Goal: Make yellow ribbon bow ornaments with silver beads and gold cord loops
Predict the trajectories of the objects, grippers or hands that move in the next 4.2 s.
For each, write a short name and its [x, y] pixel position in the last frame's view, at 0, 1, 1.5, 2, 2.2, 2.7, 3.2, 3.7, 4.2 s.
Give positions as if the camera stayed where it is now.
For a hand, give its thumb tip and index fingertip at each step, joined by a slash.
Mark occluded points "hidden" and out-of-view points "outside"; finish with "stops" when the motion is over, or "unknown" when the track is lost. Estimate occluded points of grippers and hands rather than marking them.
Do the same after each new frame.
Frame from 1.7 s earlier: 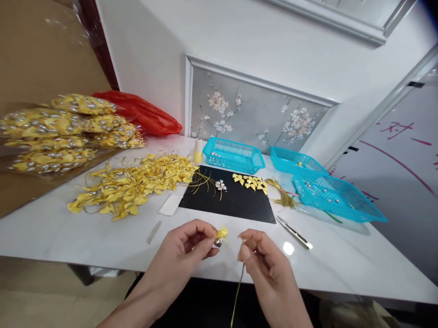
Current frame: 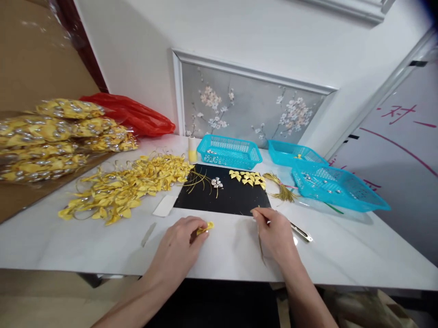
yellow ribbon bow with silver bead: [207, 228] [223, 241] [212, 231] [207, 232] stops
gold cord piece: [261, 246] [230, 279] [242, 244] [224, 263] [233, 253] [227, 271] [223, 272] stops
left hand: [208, 233]/[212, 231] [226, 242]/[221, 247] [207, 228]/[213, 233] [203, 265]/[235, 275] [227, 271]/[232, 298] [223, 275]/[212, 309] [213, 273]/[204, 291] [215, 269]/[203, 287] [213, 269]/[203, 291]
right hand: [254, 211]/[250, 214] [227, 242]/[227, 254] [242, 230]/[232, 228] [236, 218]/[228, 212] [239, 230]/[226, 211] [241, 257]/[220, 251] [234, 262]/[211, 254] [231, 257]/[211, 255] [231, 258]/[212, 263]

